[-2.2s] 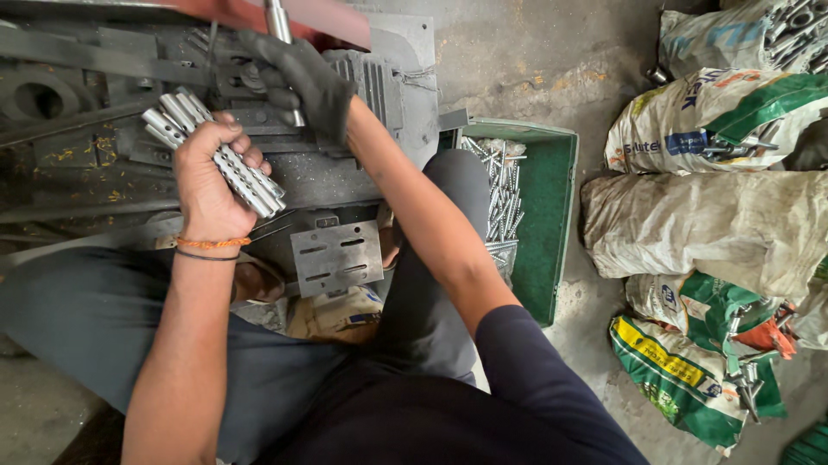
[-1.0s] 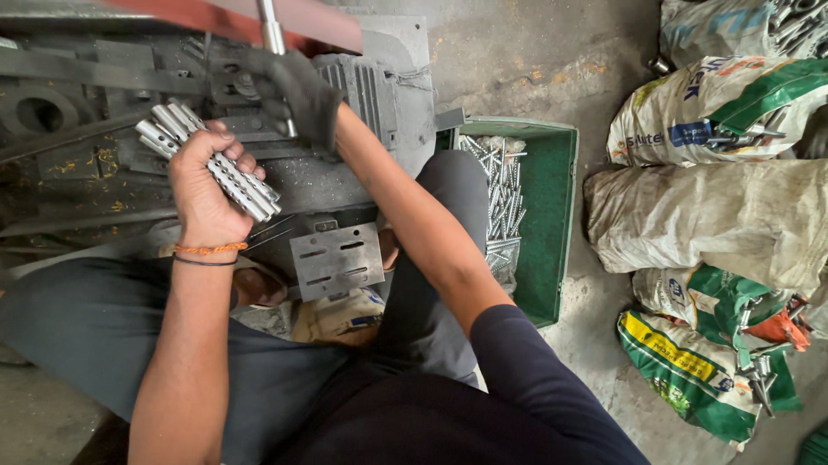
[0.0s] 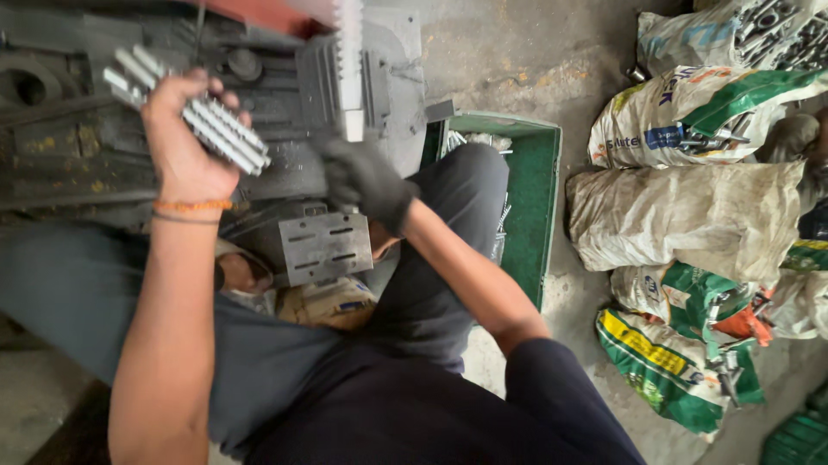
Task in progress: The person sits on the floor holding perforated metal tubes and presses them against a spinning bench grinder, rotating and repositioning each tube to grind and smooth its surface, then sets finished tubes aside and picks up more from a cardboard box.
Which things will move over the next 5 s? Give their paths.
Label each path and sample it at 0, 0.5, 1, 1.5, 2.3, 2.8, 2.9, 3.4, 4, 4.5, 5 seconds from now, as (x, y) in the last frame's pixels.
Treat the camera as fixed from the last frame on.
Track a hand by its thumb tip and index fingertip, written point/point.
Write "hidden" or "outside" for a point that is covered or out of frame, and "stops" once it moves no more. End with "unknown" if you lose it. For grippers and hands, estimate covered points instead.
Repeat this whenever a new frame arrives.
bundle of perforated metal tubes: (192, 111) (215, 122) (202, 116) (264, 134) (242, 139) (280, 158) (282, 160) (283, 161) (282, 161) (281, 159) (278, 155)
long steel rod with handle: (353, 123) (498, 237) (356, 253) (345, 203) (306, 98) (310, 100) (312, 101) (311, 98) (310, 98) (307, 97) (304, 90)
left hand: (193, 80)/(198, 76) (192, 83)/(190, 87) (185, 71)/(181, 82) (290, 110)/(278, 106) (268, 113)/(251, 110) (294, 121)/(291, 135) (295, 123)/(292, 138) (301, 129)/(295, 141) (301, 126)/(293, 135) (300, 124)/(290, 134) (295, 118)/(287, 129)
right hand: (327, 142)/(348, 166) (488, 226)/(484, 247) (354, 273)/(351, 272) (337, 222)/(342, 232) (290, 119)/(295, 126) (291, 118)/(295, 133) (293, 120)/(298, 134) (295, 125)/(298, 128) (293, 124)/(295, 130) (289, 123)/(293, 130) (283, 121)/(292, 131)

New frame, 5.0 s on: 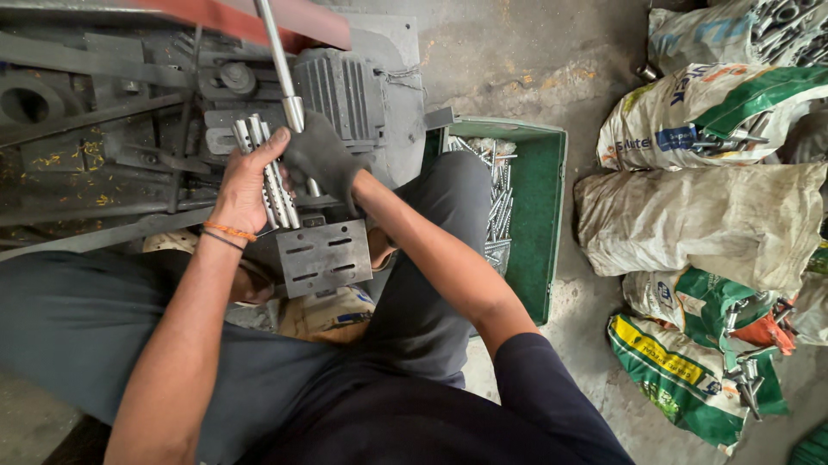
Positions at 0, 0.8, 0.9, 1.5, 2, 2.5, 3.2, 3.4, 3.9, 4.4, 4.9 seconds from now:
bundle of perforated metal tubes: (268, 172) (255, 148) (253, 145) (242, 132) (236, 128) (232, 127) (225, 132) (223, 131) (214, 131) (194, 120) (218, 127)
long steel rod with handle: (292, 106) (277, 73) (275, 68) (265, 54) (257, 41) (252, 27) (256, 21) (259, 22) (261, 22) (281, 66) (309, 142)
left hand: (283, 135)/(277, 146) (266, 104)/(269, 118) (263, 100)/(266, 114) (251, 88)/(252, 101) (243, 77)/(244, 99) (240, 78)/(241, 93) (221, 76)/(234, 87) (226, 81)/(234, 90) (224, 95)/(218, 107) (223, 91)/(203, 100) (218, 122)/(217, 87)
right hand: (272, 138)/(281, 148) (254, 104)/(267, 123) (251, 98)/(262, 117) (242, 83)/(249, 100) (227, 63)/(234, 77) (227, 56)/(240, 81) (226, 36)/(239, 60) (229, 39)/(225, 56) (228, 44)/(233, 64) (260, 108)/(268, 113) (295, 174)/(302, 158)

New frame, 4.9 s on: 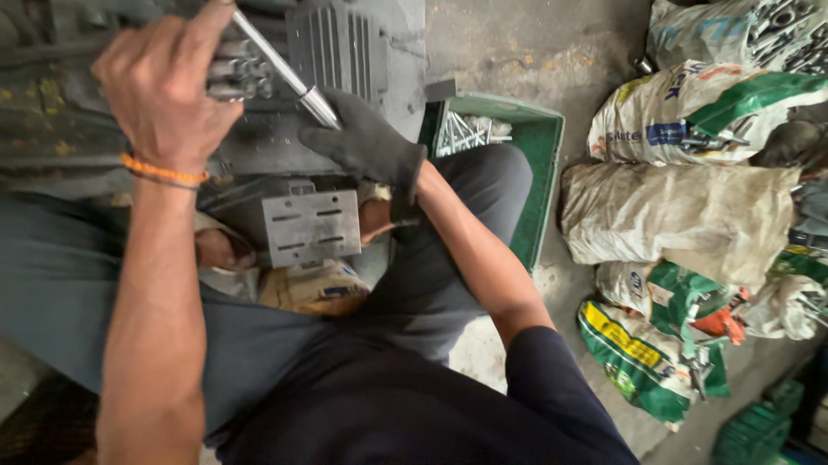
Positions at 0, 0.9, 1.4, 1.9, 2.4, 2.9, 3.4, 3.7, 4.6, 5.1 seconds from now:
bundle of perforated metal tubes: (213, 71) (176, 114) (263, 144) (192, 106) (178, 102) (165, 98) (163, 92) (174, 90) (194, 98) (187, 99)
long steel rod with handle: (313, 99) (360, 230) (333, 154) (293, 71) (286, 62) (269, 13) outside outside (459, 244) (339, 248)
left hand: (213, 65)/(216, 22) (127, 43)/(159, 76) (300, 108)/(296, 110) (207, 43)/(207, 64) (182, 31)/(187, 51) (168, 25)/(169, 47) (164, 23)/(169, 40) (175, 37)/(175, 51) (161, 38)/(167, 54) (166, 41)/(161, 52)
right hand: (297, 133)/(304, 117) (373, 251)/(362, 258) (312, 177)/(312, 178) (269, 94)/(283, 102) (262, 88)/(274, 93) (245, 43)/(260, 61) outside/(248, 18) outside (453, 253)/(428, 261) (335, 268)/(335, 266)

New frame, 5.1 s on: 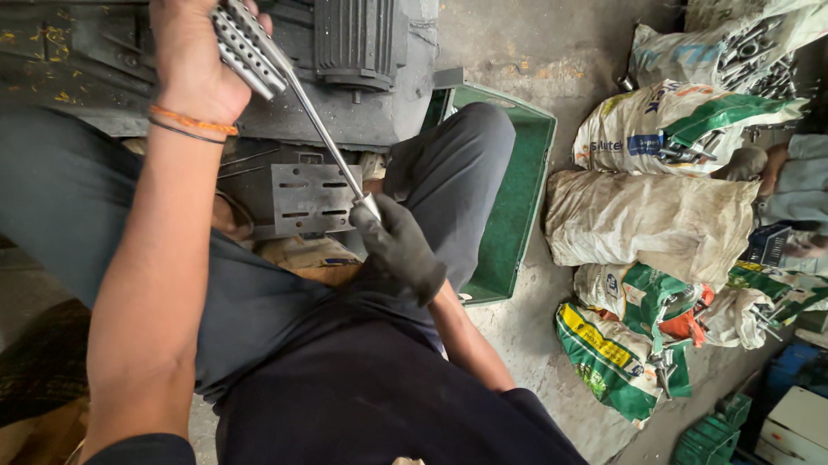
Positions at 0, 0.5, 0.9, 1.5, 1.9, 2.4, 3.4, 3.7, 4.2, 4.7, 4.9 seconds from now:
bundle of perforated metal tubes: (233, 36) (265, 42) (253, 46) (292, 80) (297, 89) (295, 86) (284, 63) (285, 50) (289, 27) (284, 18) (283, 16)
long steel rod with handle: (361, 198) (359, 72) (333, 29) (334, 24) (334, 23) (329, 23) outside outside outside outside outside
left hand: outside outside/(283, 9) (290, 12)/(267, 20) (316, 45)/(305, 61) (314, 49)/(305, 69) (313, 47)/(305, 63) (295, 10)/(293, 29) outside/(293, 19) outside/(300, 2) outside outside
right hand: (357, 214)/(354, 216) (332, 83)/(334, 95) (308, 48)/(316, 57) (309, 40)/(312, 52) (313, 42)/(317, 50) (306, 42)/(312, 48) (290, 6)/(295, 29) outside/(294, 17) outside outside outside

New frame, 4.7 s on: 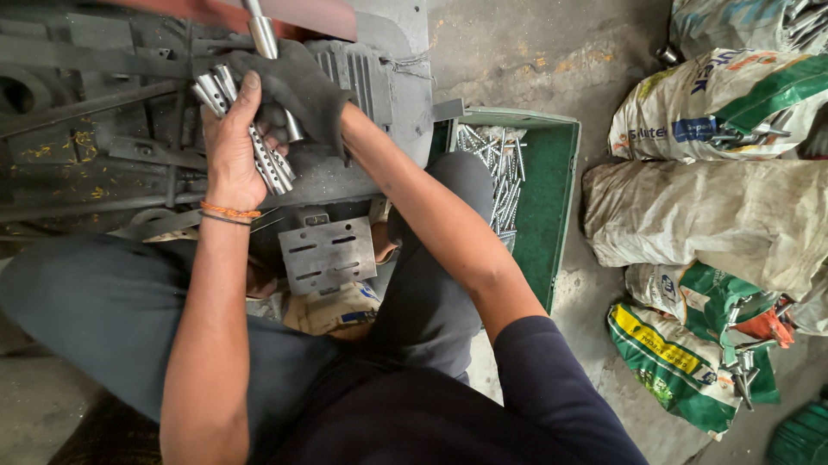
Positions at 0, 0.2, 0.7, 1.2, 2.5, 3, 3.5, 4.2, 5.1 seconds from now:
bundle of perforated metal tubes: (246, 130) (244, 129) (242, 131) (228, 133) (211, 132) (222, 104) (236, 181) (213, 170) (267, 176)
long steel rod with handle: (263, 34) (261, 28) (269, 22) (258, 19) (281, 64) (320, 115) (375, 242) (368, 293) (332, 180)
left hand: (252, 75)/(246, 98) (253, 73)/(249, 94) (261, 84)/(251, 71) (248, 98)/(235, 67) (246, 101)/(220, 110) (255, 109)/(230, 100) (281, 172)/(274, 147) (156, 118)/(176, 145) (301, 139)/(293, 137)
right hand: (236, 63)/(238, 83) (235, 53)/(242, 79) (237, 39)/(244, 79) (233, 46)/(240, 72) (269, 117)/(266, 105) (303, 158)/(290, 155) (376, 275)/(371, 257) (384, 309)/(374, 320) (312, 203)/(313, 207)

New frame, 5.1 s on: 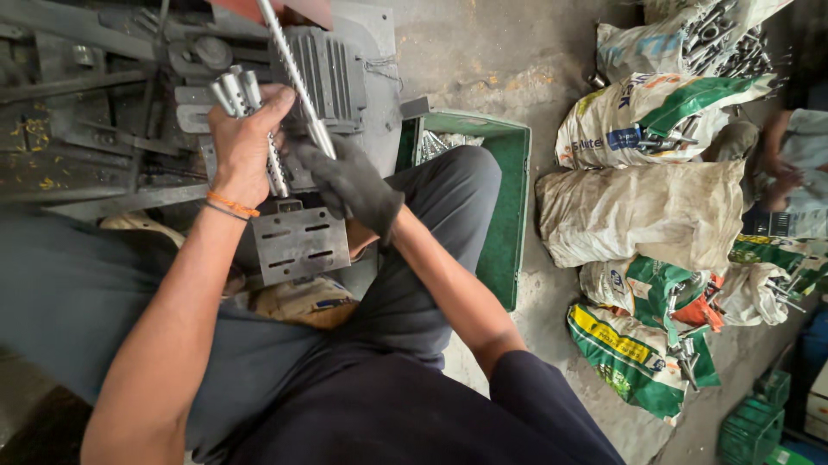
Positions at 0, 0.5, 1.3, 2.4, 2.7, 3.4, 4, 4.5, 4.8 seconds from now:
bundle of perforated metal tubes: (255, 129) (222, 125) (270, 155) (260, 153) (253, 144) (238, 102) (231, 95) stops
long steel rod with handle: (318, 132) (293, 92) (289, 88) (280, 84) (273, 74) (256, 23) (249, 0) outside (254, 0)
left hand: (289, 94)/(280, 95) (247, 80)/(239, 87) (272, 113)/(284, 123) (264, 108)/(273, 122) (258, 97)/(267, 111) (240, 52)/(248, 67) (234, 42)/(230, 56) (248, 55)/(236, 48) (249, 61)/(229, 48)
right hand: (300, 150)/(299, 161) (276, 110)/(287, 121) (269, 109)/(273, 115) (257, 111)/(265, 116) (249, 99)/(259, 106) (233, 50)/(240, 61) (221, 11)/(226, 25) (232, 3)/(223, 17) (223, 1)/(219, 21)

